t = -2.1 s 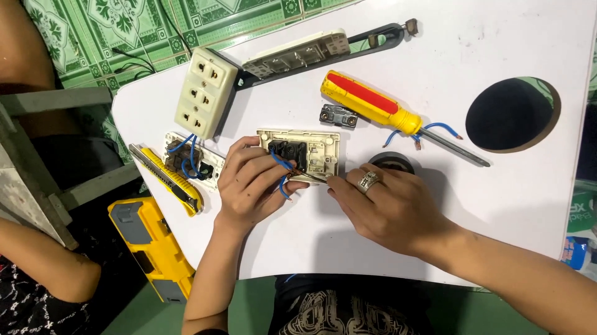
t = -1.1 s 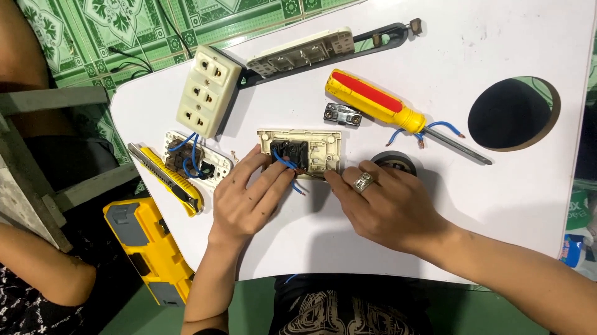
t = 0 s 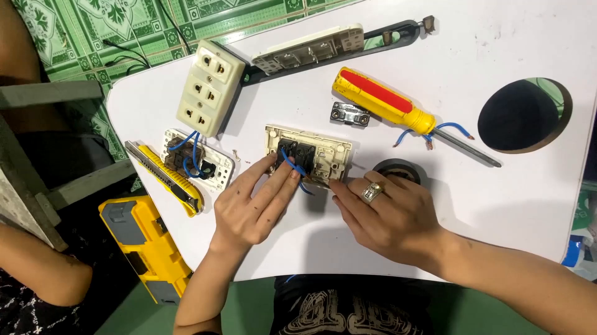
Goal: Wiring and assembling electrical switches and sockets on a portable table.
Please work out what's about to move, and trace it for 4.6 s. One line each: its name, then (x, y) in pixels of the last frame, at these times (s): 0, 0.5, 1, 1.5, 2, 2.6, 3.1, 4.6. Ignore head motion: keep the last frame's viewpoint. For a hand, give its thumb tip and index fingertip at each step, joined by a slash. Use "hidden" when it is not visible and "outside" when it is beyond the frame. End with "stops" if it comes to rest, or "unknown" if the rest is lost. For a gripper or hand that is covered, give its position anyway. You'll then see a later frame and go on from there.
cream switch plate with blue wires: (307, 156) (306, 156) (303, 156) (297, 157) (280, 164) (272, 164) (277, 161) (277, 161)
green-handled screwdriver: (327, 187) (325, 187) (328, 187) (345, 194) (303, 190) (306, 175) (302, 183) hidden
left hand: (294, 182)/(302, 173) (291, 183)/(301, 171) (290, 175)/(300, 169) (294, 174)/(293, 175) (291, 179)/(283, 180) (277, 178)/(283, 180) (288, 173)/(287, 174) (284, 169)/(285, 177)
right hand: (338, 195)/(331, 188) (348, 195)/(327, 192) (345, 196)/(329, 191) (337, 189)/(331, 192) (319, 198)/(314, 190) (321, 188)/(331, 180) (324, 196)/(332, 196) (324, 171)/(337, 150)

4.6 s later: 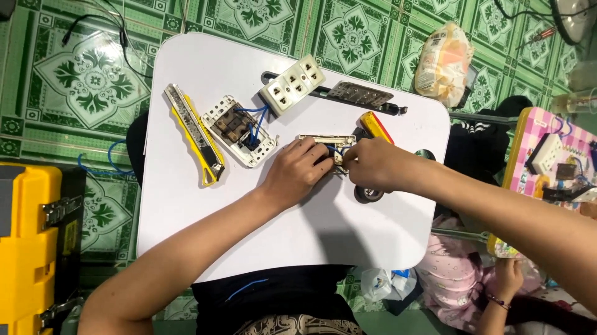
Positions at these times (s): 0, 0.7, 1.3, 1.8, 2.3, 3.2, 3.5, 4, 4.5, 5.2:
cream switch plate with blue wires: (326, 151) (332, 149) (332, 149) (327, 146) (333, 157) (324, 151) (324, 148) (330, 151) (331, 152) (341, 152)
green-handled screwdriver: hidden hidden hidden hidden (422, 152) (389, 173) (387, 174) (391, 171) (391, 169) (395, 166)
left hand: (330, 158)/(327, 164) (336, 161)/(333, 162) (336, 162)/(328, 165) (323, 166)/(315, 166) (328, 171)/(333, 164) (317, 166)/(320, 156) (317, 167)/(322, 158) (326, 164)/(325, 161) (326, 165)/(328, 159) (339, 178)/(340, 178)
right hand: (352, 167)/(347, 161) (351, 176)/(354, 182) (349, 183)/(352, 180) (347, 177)/(344, 184) (415, 152)/(425, 139) (385, 164)/(392, 154) (383, 166)/(389, 158) (387, 165)/(391, 158) stops

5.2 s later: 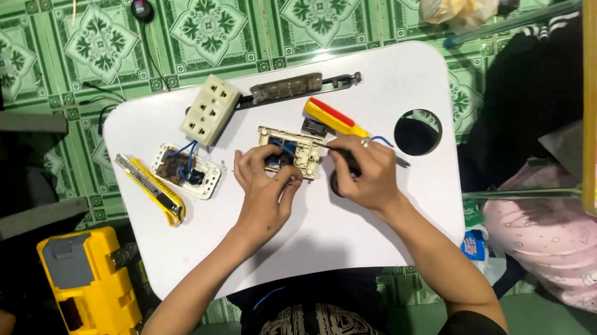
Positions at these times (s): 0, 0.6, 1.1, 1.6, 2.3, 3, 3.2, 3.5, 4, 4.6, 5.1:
green-handled screwdriver: (341, 154) (326, 171) (324, 172) (323, 173) (322, 172) (321, 166) (321, 166) (312, 169) (321, 171) (316, 168) (315, 167)
left hand: (298, 181)/(296, 181) (281, 171)/(283, 165) (284, 163)/(285, 164) (288, 160)/(285, 161) (286, 160)/(286, 163) (284, 159)/(283, 163) (282, 158)/(282, 162) stops
right hand: (332, 150)/(327, 147) (321, 166)/(321, 168) (315, 165)/(315, 167) (314, 165)/(313, 167) (314, 166)/(311, 167) (313, 167)/(308, 167) (316, 167)/(307, 165) (316, 167)/(311, 166) (315, 171)/(310, 167) (318, 167)/(306, 167) (319, 167)/(304, 167)

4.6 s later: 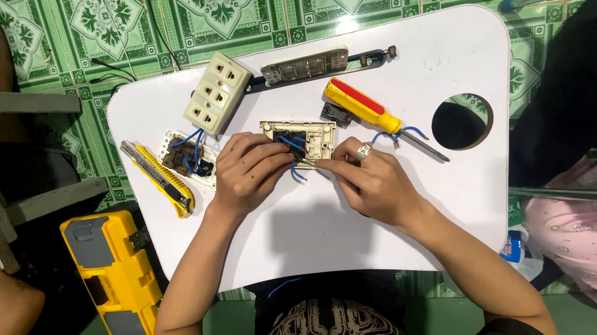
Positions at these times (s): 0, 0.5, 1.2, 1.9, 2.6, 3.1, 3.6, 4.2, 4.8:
green-handled screwdriver: (334, 167) (334, 165) (326, 190) (325, 184) (326, 181) (325, 181) (326, 179) (332, 172) (326, 169)
left hand: (294, 155)/(293, 156) (293, 153)/(293, 156) (304, 174)/(291, 152) (306, 174)/(291, 153) (307, 173)/(290, 153) (305, 172)/(292, 152) (306, 170)/(294, 153) (288, 158)/(287, 157) (286, 157)/(291, 157)
right hand: (337, 166)/(323, 165) (338, 165)/(320, 164) (315, 188)/(308, 178) (318, 183)/(311, 169) (322, 183)/(313, 158) (313, 185)/(309, 154) (311, 179)/(309, 149) (324, 166)/(315, 151) (322, 165)/(312, 154)

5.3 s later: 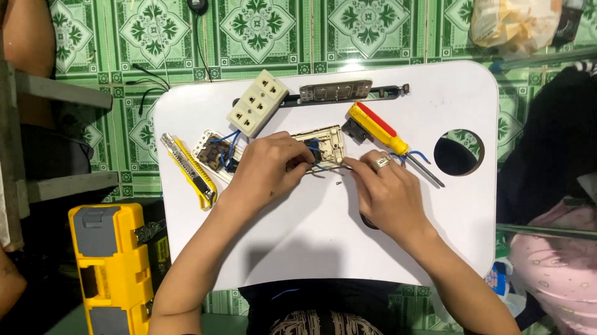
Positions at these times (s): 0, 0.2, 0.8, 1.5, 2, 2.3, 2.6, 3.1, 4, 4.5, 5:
cream switch plate with blue wires: (315, 149) (313, 150) (306, 151) (303, 151) (304, 152) (306, 152) (308, 152) (304, 153) (302, 149) (302, 150) (300, 154)
green-handled screwdriver: (348, 167) (359, 166) (316, 157) (351, 176) (380, 192) stops
left hand: (307, 164)/(311, 161) (302, 163)/(307, 160) (304, 167)/(303, 163) (299, 164)/(301, 162) (300, 163)/(301, 161) (297, 164)/(298, 160) (291, 163)/(293, 159) (287, 160)/(290, 152) (299, 174)/(298, 170) (293, 169)/(304, 169) (317, 199)/(308, 180)
right hand: (355, 169)/(349, 164) (362, 169)/(361, 159) (315, 161)/(313, 164) (318, 162)/(312, 164) (313, 165)/(308, 164) (309, 164)/(304, 156) (314, 165)/(306, 159) (310, 168)/(307, 161) (308, 173)/(314, 166) (311, 168)/(309, 170) (313, 169)/(308, 169)

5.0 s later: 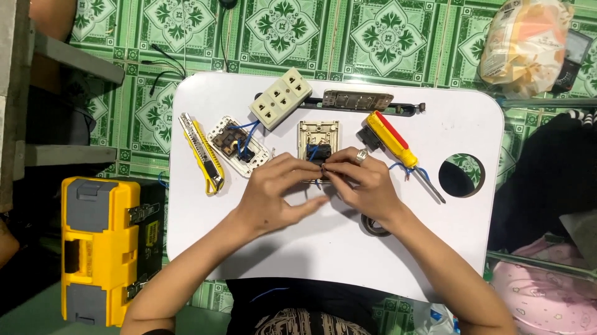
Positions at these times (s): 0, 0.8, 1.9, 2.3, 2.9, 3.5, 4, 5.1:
cream switch plate with blue wires: (318, 152) (320, 147) (314, 148) (316, 147) (313, 152) (314, 154) (312, 158) (311, 162)
left hand: (332, 196)/(323, 178) (321, 177)/(320, 150) (313, 171)/(319, 160) (313, 167)/(318, 158) (314, 180)/(318, 171) (318, 178)/(316, 171) (320, 179)/(316, 181) (304, 184)/(307, 181)
right hand: (327, 168)/(323, 168) (325, 169)/(321, 172) (326, 169)/(325, 167) (325, 168)/(323, 165) (323, 173)/(318, 172) (320, 173)/(315, 172) (322, 173)/(314, 172) (320, 180)/(314, 180)

